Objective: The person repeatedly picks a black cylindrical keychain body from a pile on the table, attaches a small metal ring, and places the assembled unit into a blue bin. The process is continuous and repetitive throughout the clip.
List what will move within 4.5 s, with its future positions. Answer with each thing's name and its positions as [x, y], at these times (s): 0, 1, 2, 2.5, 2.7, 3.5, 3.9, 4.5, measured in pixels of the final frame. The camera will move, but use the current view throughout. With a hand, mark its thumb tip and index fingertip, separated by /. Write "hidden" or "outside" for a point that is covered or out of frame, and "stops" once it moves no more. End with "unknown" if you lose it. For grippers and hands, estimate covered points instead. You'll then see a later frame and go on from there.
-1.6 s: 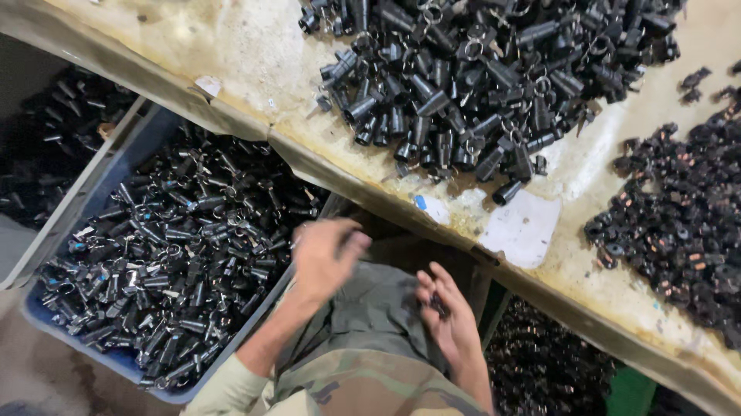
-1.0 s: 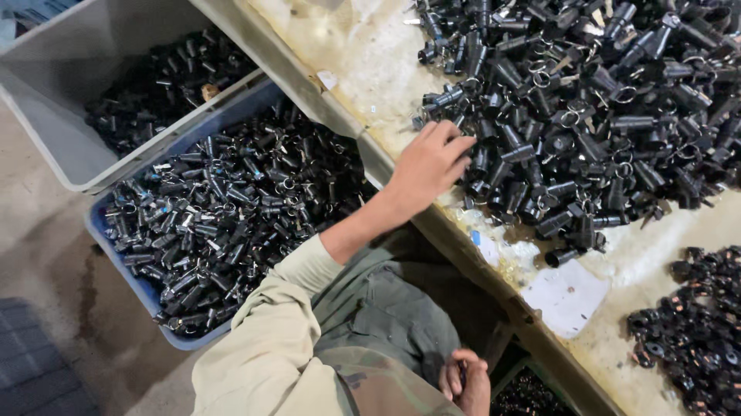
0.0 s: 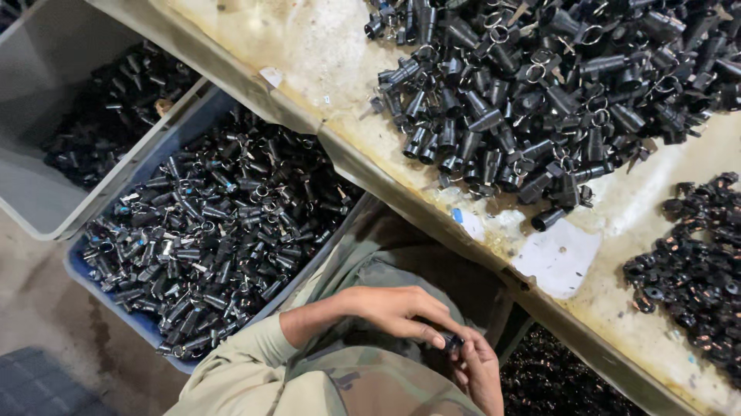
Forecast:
black cylindrical lock body with keys: [446, 340] [388, 245] hidden hidden hidden hidden hidden hidden
black cylindrical lock body with keys: hidden hidden [456, 276] [434, 324] [428, 320] [422, 318] hidden hidden
black cylindrical lock body with keys: hidden [426, 162] [426, 162] [426, 162] [426, 162] [426, 162] [426, 162] [437, 322]
handful of small black ring inserts: [459, 349] [440, 312] [458, 347] [460, 343] [447, 330] [437, 327] [426, 342] [456, 343]
left hand: [438, 344]/[469, 333] [397, 257]/[402, 239] [467, 312]/[465, 276] [433, 350]/[453, 314] [428, 335]/[456, 299] [416, 321]/[434, 290] [413, 202]/[405, 183] [443, 352]/[456, 314]
right hand: [466, 335]/[457, 322] [446, 319]/[440, 307] [465, 353]/[469, 334] [454, 337]/[465, 331] [443, 331]/[450, 324] [436, 327]/[432, 320] [427, 349]/[423, 337] [462, 342]/[461, 333]

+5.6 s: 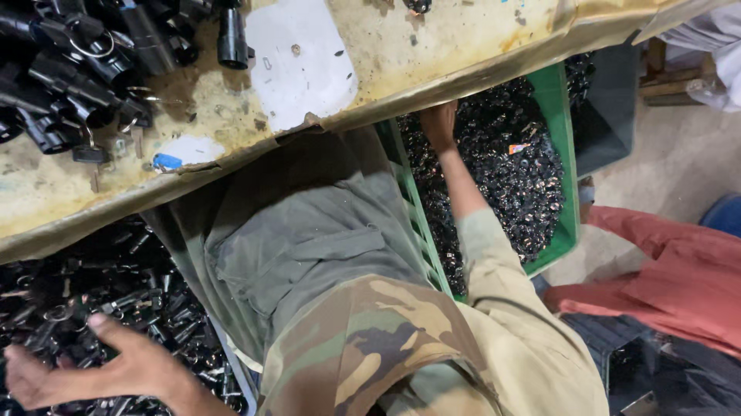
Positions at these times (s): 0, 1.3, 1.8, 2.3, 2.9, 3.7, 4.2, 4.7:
black cylindrical lock body with keys: hidden outside [157, 91] [297, 213] [303, 224] hidden hidden hidden
black cylindrical lock body with keys: hidden hidden hidden [187, 84] [187, 84] [233, 145] [288, 214] [288, 222]
handful of small black ring inserts: hidden [428, 133] [425, 146] [337, 188] [340, 201] [359, 203] [326, 192] [326, 198]
left hand: [102, 313]/[26, 338] outside [198, 106]/[121, 46] [306, 233]/[276, 182] [299, 237]/[279, 202] [247, 161]/[219, 127] [302, 234]/[275, 191] [285, 232]/[258, 201]
right hand: [403, 78]/[420, 61] [450, 95]/[431, 84] [446, 126]/[422, 119] [323, 208]/[325, 189] [319, 208]/[314, 202] [362, 211]/[351, 199] [312, 206]/[312, 194] [310, 201]/[303, 196]

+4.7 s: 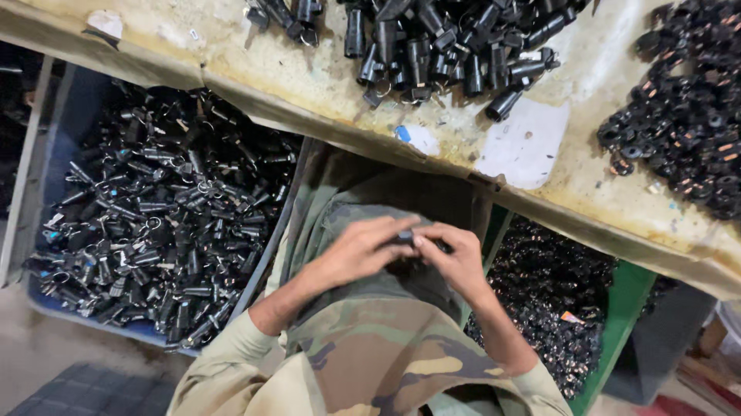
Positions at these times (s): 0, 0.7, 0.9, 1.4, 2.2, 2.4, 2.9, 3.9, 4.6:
black cylindrical lock body with keys: [369, 65] [366, 67] [364, 53] [420, 240] hidden hidden hidden hidden hidden
black cylindrical lock body with keys: hidden hidden hidden [378, 55] [378, 55] [378, 55] [369, 57] [413, 238] hidden
handful of small black ring inserts: [435, 244] [454, 260] [443, 252] [451, 246] [444, 261] [433, 260] [453, 254] [431, 242] hidden
left hand: [400, 243]/[408, 209] [374, 80]/[356, 51] [394, 83]/[365, 49] [417, 261]/[436, 214] [315, 169]/[308, 156] [367, 105]/[350, 84] [376, 75]/[366, 38] [410, 255]/[428, 214] [300, 138]/[295, 122]
right hand: [423, 237]/[419, 229] [465, 243]/[447, 237] [454, 256]/[442, 247] [433, 249]/[444, 239] [447, 257]/[437, 242] [443, 250]/[433, 250] [450, 261]/[450, 239] [428, 245]/[431, 239] [491, 260]/[528, 248]

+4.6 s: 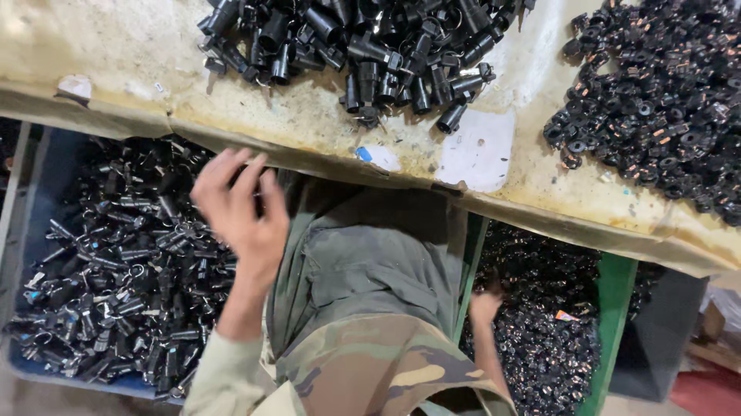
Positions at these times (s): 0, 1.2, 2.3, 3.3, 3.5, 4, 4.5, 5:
black cylindrical lock body with keys: hidden hidden [439, 75] [397, 255] [394, 268] hidden hidden hidden
black cylindrical lock body with keys: hidden hidden hidden [282, 64] [282, 64] [282, 64] [270, 75] [398, 255]
handful of small black ring inserts: hidden [497, 263] [445, 280] [429, 263] [428, 267] [423, 274] [438, 284] [432, 271]
right hand: [477, 267]/[509, 251] [497, 241]/[496, 233] [461, 262]/[442, 255] [412, 256]/[414, 246] [402, 269]/[406, 266] [415, 277]/[407, 263] [446, 273]/[432, 258] [424, 271]/[424, 263]

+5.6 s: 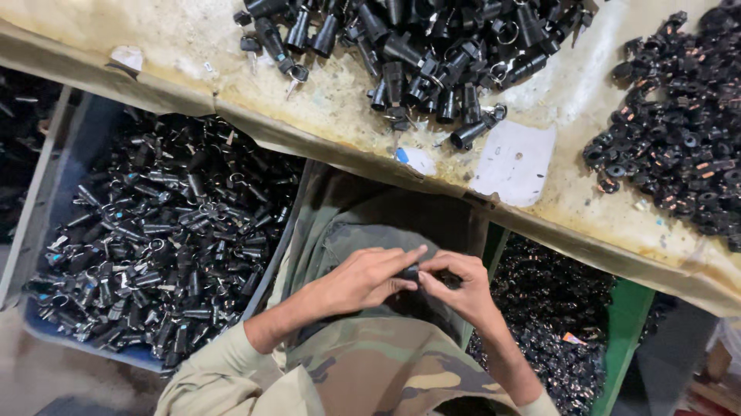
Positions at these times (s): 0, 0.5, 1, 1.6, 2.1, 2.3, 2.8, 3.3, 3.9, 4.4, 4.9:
black cylindrical lock body with keys: [325, 35] [325, 35] [325, 35] [348, 92] hidden hidden hidden hidden hidden hidden hidden
black cylindrical lock body with keys: hidden hidden hidden hidden hidden hidden [366, 21] [410, 257] [411, 273] [228, 174] hidden
handful of small black ring inserts: [443, 277] [445, 265] [441, 271] [610, 226] [421, 283] [437, 289] [433, 271] [435, 268] [443, 280] [444, 283] [446, 264]
left hand: [408, 286]/[422, 246] [273, 197]/[268, 189] [343, 33]/[314, 14] [360, 92]/[355, 62] outside outside [394, 11]/outside [418, 278]/[437, 232] [408, 288]/[426, 243] [290, 190]/[284, 183] [336, 109]/[351, 75]
right hand: [421, 274]/[423, 268] [457, 249]/[440, 237] [447, 261]/[435, 245] [577, 206]/[575, 209] [426, 268]/[407, 255] [448, 271]/[417, 272] [443, 268]/[422, 260] [427, 278]/[432, 262] [424, 279]/[426, 270] [441, 277]/[430, 268] [450, 273]/[447, 253]

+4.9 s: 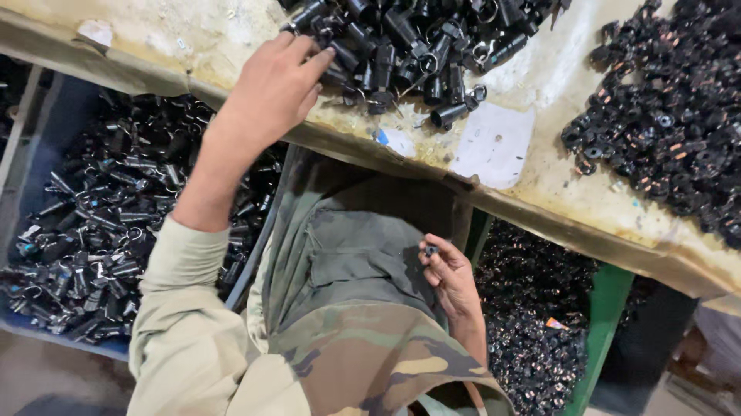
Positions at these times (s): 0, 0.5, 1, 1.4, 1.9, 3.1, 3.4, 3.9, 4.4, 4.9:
black cylindrical lock body with keys: [324, 69] [394, 236] [394, 245] [339, 205] hidden hidden hidden hidden hidden hidden
black cylindrical lock body with keys: hidden [345, 61] [345, 61] [345, 61] [344, 57] [405, 252] hidden hidden hidden hidden
handful of small black ring inserts: [431, 251] [416, 260] [426, 260] [415, 240] [425, 252] [423, 249] hidden hidden hidden hidden
left hand: [316, 91]/[331, 55] [393, 253]/[415, 220] [389, 260]/[404, 213] [345, 220]/[348, 197] [340, 77]/[361, 39] [393, 268]/[412, 226] [356, 224]/[358, 202] [284, 181]/[284, 174] [303, 190]/[306, 182] outside
right hand: [435, 260]/[432, 240] [418, 263]/[420, 252] [414, 249]/[417, 242] [424, 240]/[420, 224] [445, 266]/[423, 248] [419, 255]/[418, 252] [444, 243]/[445, 233] [491, 222]/[535, 214] [476, 223]/[496, 206] [539, 222]/[530, 220]

